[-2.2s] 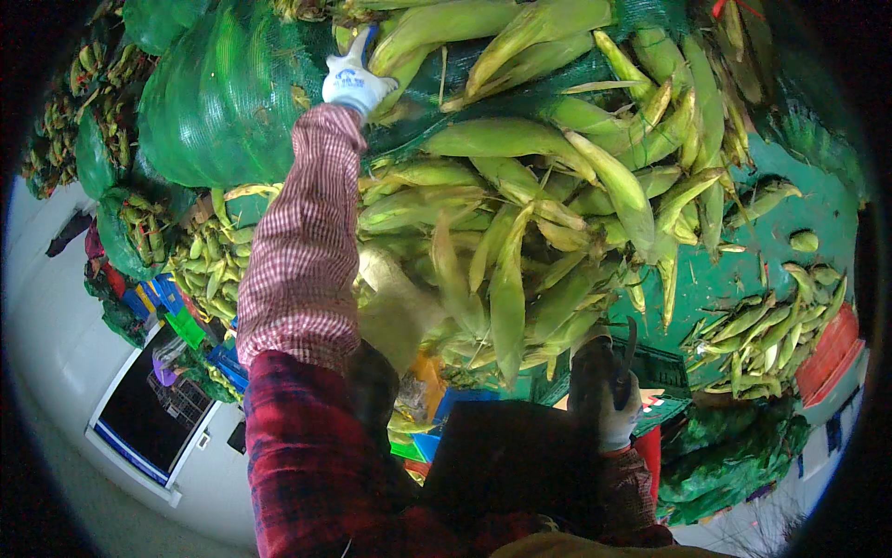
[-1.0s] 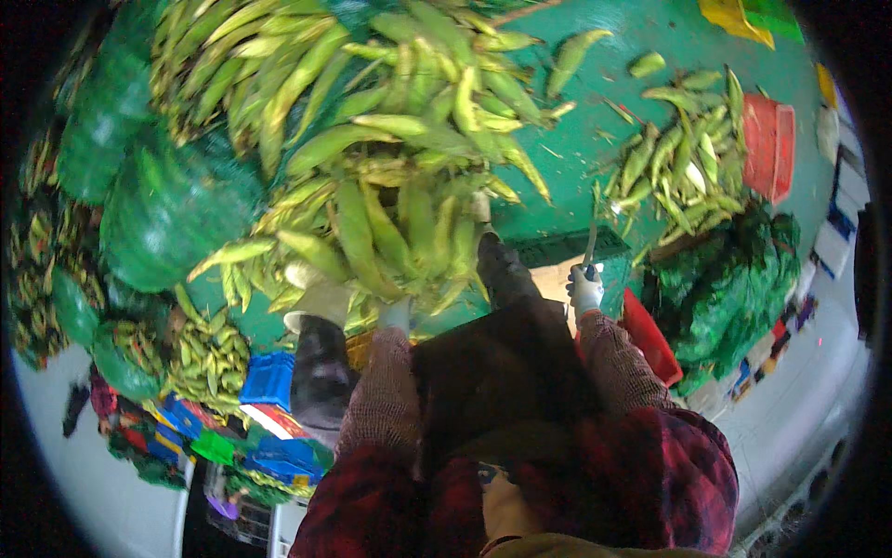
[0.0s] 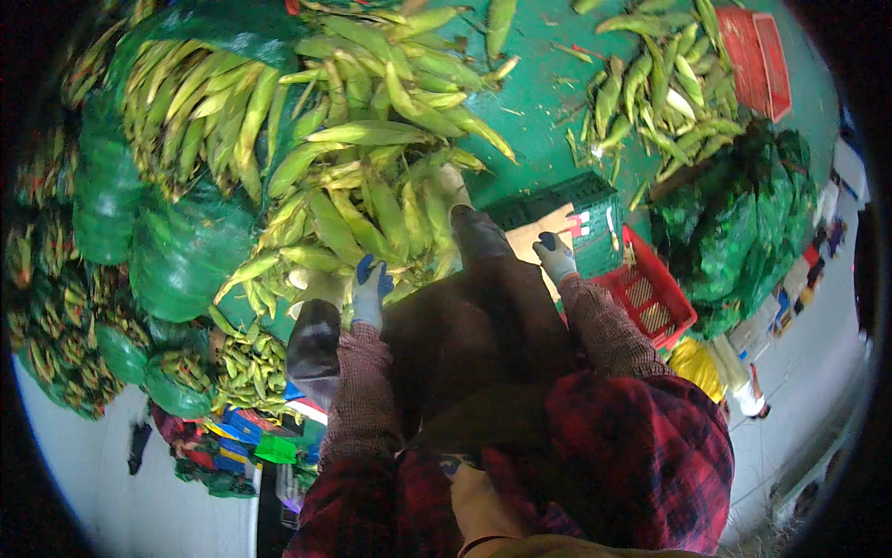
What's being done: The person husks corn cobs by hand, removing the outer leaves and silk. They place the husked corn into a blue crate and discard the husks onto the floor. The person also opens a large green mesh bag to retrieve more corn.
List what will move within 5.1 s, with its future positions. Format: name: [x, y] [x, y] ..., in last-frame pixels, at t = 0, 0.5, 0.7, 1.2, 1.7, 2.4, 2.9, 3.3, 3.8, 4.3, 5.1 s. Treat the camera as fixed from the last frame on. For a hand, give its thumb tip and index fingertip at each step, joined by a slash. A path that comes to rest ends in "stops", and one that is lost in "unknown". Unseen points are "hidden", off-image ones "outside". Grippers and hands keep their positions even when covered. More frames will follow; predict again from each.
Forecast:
left hand: [380, 265]/[375, 255] [444, 284]/[435, 272] [439, 277]/[426, 269] [434, 285]/[427, 278] [444, 307]/[438, 299] [475, 311]/[467, 301] [425, 323]/[409, 319] [437, 327]/[420, 326] [444, 339]/[426, 345] [434, 341]/[419, 351] [427, 334]/[411, 344]
right hand: [537, 244]/[544, 237] [554, 190]/[561, 180] [536, 178]/[540, 170] [514, 144]/[511, 125] [430, 222]/[427, 213] [456, 278]/[447, 265] [440, 276]/[433, 262] [446, 278]/[437, 274] [415, 299]/[409, 295] [369, 227]/[362, 225] [472, 249]/[452, 239]

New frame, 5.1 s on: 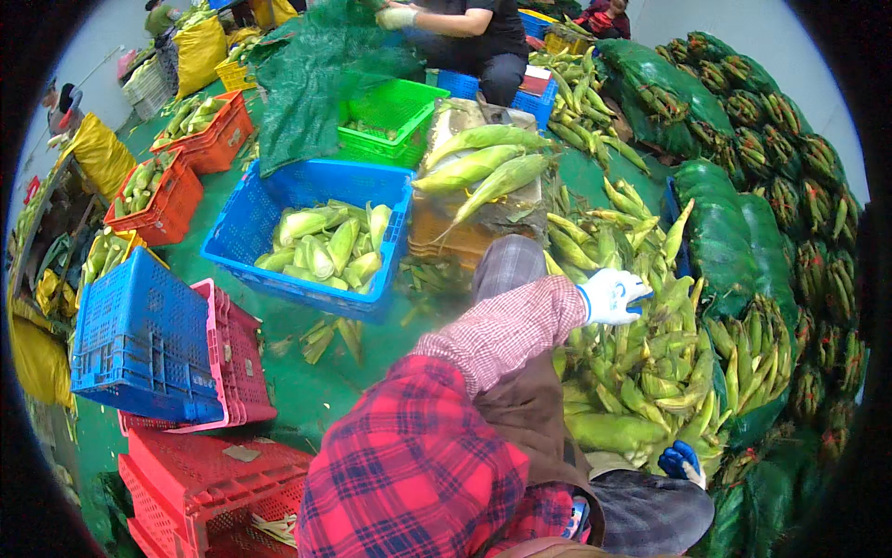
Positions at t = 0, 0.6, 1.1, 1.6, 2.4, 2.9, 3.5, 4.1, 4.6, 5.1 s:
left hand: [637, 317]/[648, 289] [629, 291]/[635, 260] [593, 241]/[590, 212] [543, 219]/[534, 192] [490, 207]/[474, 189] [448, 190]/[432, 172] [381, 177]/[390, 173] [365, 192]/[382, 186] [401, 179]/[411, 175] [517, 214]/[496, 180]
right hand: [688, 462]/[682, 445] [705, 473]/[703, 437] [651, 375]/[639, 346] [578, 315]/[565, 303] [543, 281]/[536, 283] [489, 305]/[481, 307] [484, 316]/[476, 318] [472, 322]/[463, 325] [504, 304]/[493, 307] [612, 194]/[604, 177]

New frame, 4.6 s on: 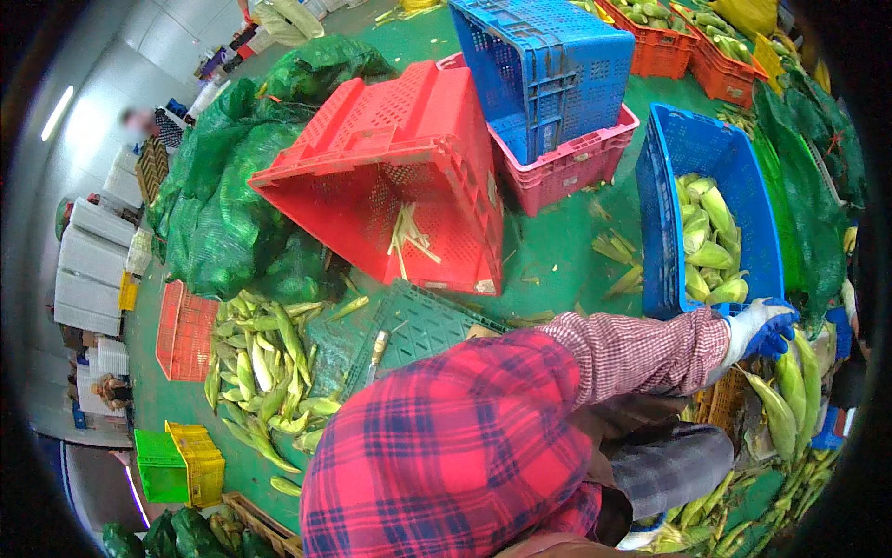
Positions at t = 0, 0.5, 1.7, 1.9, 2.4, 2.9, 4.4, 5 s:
corn cob with curved yellow tip: hidden [763, 522] [808, 356] [794, 372] [780, 415] [766, 366] [786, 423] [788, 428]
left hand: [789, 308]/[791, 316] [769, 436]/[793, 406] [797, 349]/[806, 350] [790, 365]/[791, 369] [793, 487]/[804, 479] unknown
right hand: [673, 435]/[669, 424] [766, 524]/[780, 513] [808, 452]/[805, 429] [795, 452]/[795, 437] [784, 488]/[782, 477] [785, 484]/[783, 469] [775, 502]/[775, 488] [771, 500]/[772, 485]

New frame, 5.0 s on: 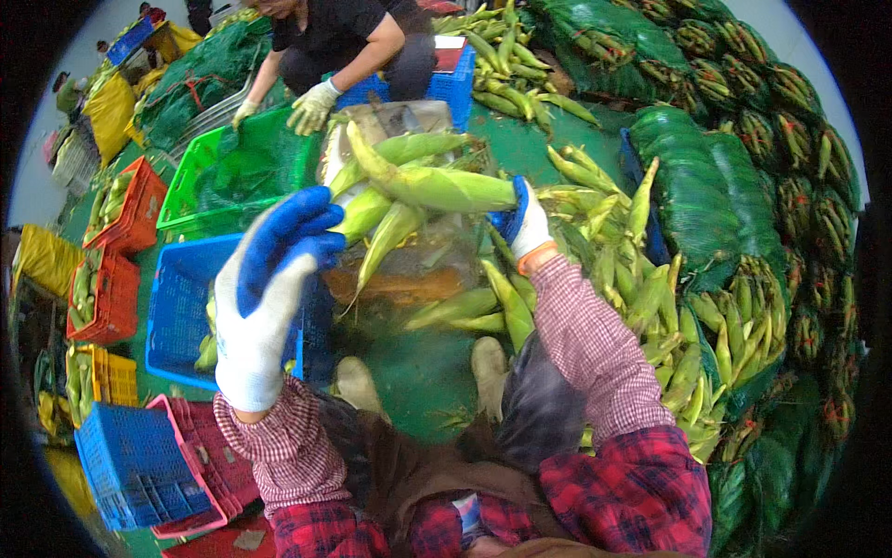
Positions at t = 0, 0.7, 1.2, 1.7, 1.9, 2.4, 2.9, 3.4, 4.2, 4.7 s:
blue crate of trimmed corn: [202, 310] [202, 310] [228, 326] [223, 324] [224, 322] [230, 321] [233, 318] [233, 313] [229, 305] [229, 305]
corn cob with curved yellow tip: [432, 186] [433, 179] [435, 179] [439, 179] [441, 176] [439, 179] [436, 179] [433, 181] [437, 183] [405, 213]
left hand: [305, 251]/[312, 200] [245, 386]/[242, 385] [266, 377]/[250, 377] [271, 374]/[252, 374] [273, 374]/[255, 373] [272, 376]/[252, 379] [269, 376]/[253, 378] [265, 374]/[256, 379] [396, 276]/[386, 221] [406, 262]/[400, 200]
right hand: [520, 179]/[503, 182] [518, 174]/[504, 177] [523, 174]/[509, 175] [528, 174]/[513, 174] [531, 172]/[515, 172] [530, 174]/[514, 177] [526, 178]/[513, 179] [524, 178]/[511, 174] [514, 177]/[498, 180] [497, 190]/[476, 189]

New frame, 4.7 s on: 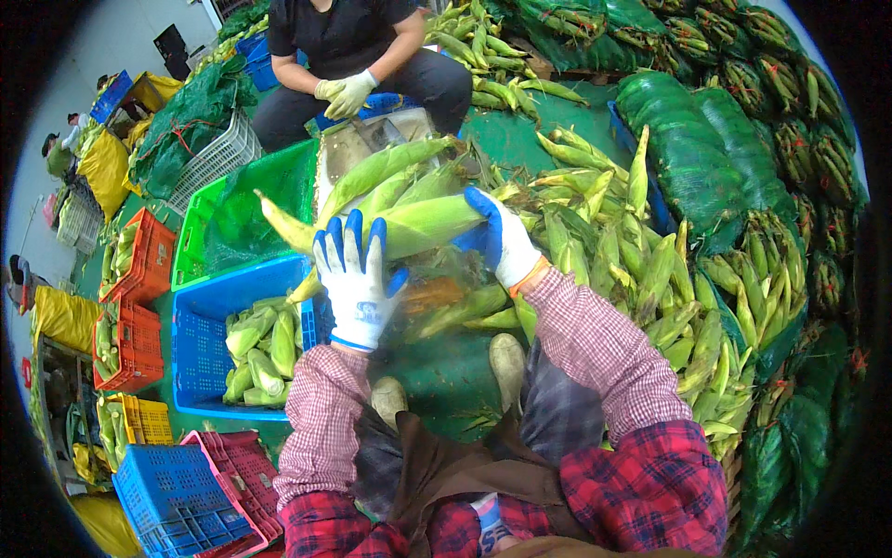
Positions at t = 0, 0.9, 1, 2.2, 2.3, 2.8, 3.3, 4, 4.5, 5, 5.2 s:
corn cob with curved yellow tip: [390, 229] [357, 250] [355, 251] [353, 266] [353, 265] [357, 267] [354, 265] [370, 279] [359, 254] [374, 259] [376, 256]
left hand: [401, 275]/[380, 218] [371, 274]/[350, 223] [370, 274]/[351, 224] [371, 281]/[362, 238] [372, 281]/[362, 238] [374, 280]/[365, 237] [372, 278]/[364, 236] [404, 286]/[395, 244] [383, 259]/[377, 227] [392, 264]/[373, 237] [391, 262]/[374, 236]
right hand: [477, 190]/[458, 192] [450, 217]/[436, 226] [450, 217]/[436, 228] [456, 215]/[442, 223] [456, 215]/[442, 224] [454, 215]/[441, 223] [454, 215]/[443, 223] [462, 209]/[451, 218] [468, 206]/[456, 213] stops

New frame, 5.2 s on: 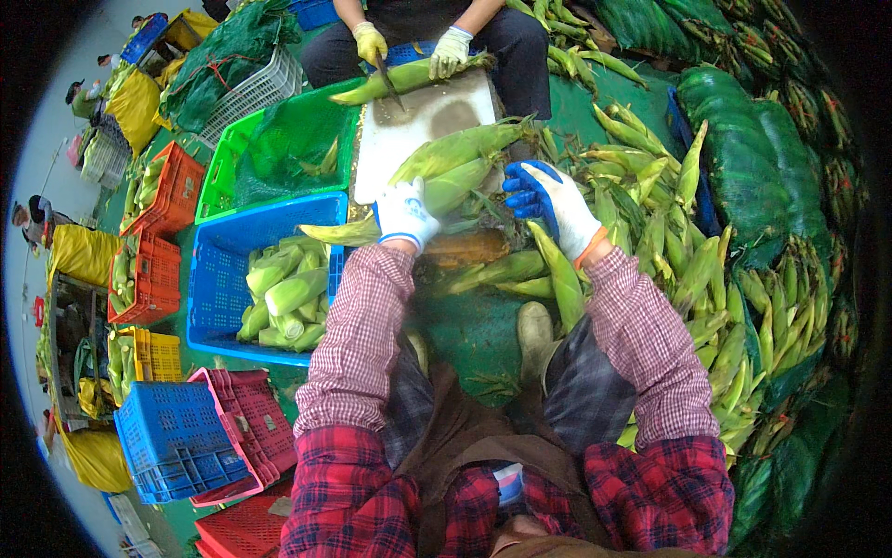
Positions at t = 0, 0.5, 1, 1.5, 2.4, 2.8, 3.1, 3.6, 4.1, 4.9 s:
corn cob with curved yellow tip: [414, 204] [418, 209] [389, 182] [404, 195] [425, 186] [450, 125] [479, 76] stops
long green unhusked corn cob: [562, 273] [562, 273] [562, 273] [562, 273] [562, 273] [562, 273] [562, 273] [549, 281] [534, 146] [389, 153]
left hand: [430, 213]/[415, 183] [444, 229]/[417, 197] [408, 185]/[393, 160] [426, 204]/[406, 179] [419, 202]/[408, 170] [417, 158]/[417, 120] [546, 263]/[544, 232] [563, 281]/[565, 286] [572, 196]/[559, 170] [399, 145]/[405, 143]
right hand: [527, 166]/[510, 170] [530, 166]/[512, 170] [527, 167]/[510, 172] [527, 167]/[513, 172] [460, 330]/[461, 308] [482, 374]/[481, 369] [495, 391]/[481, 378] [495, 414]/[490, 410] [495, 383]/[484, 376] [495, 391]/[489, 379]

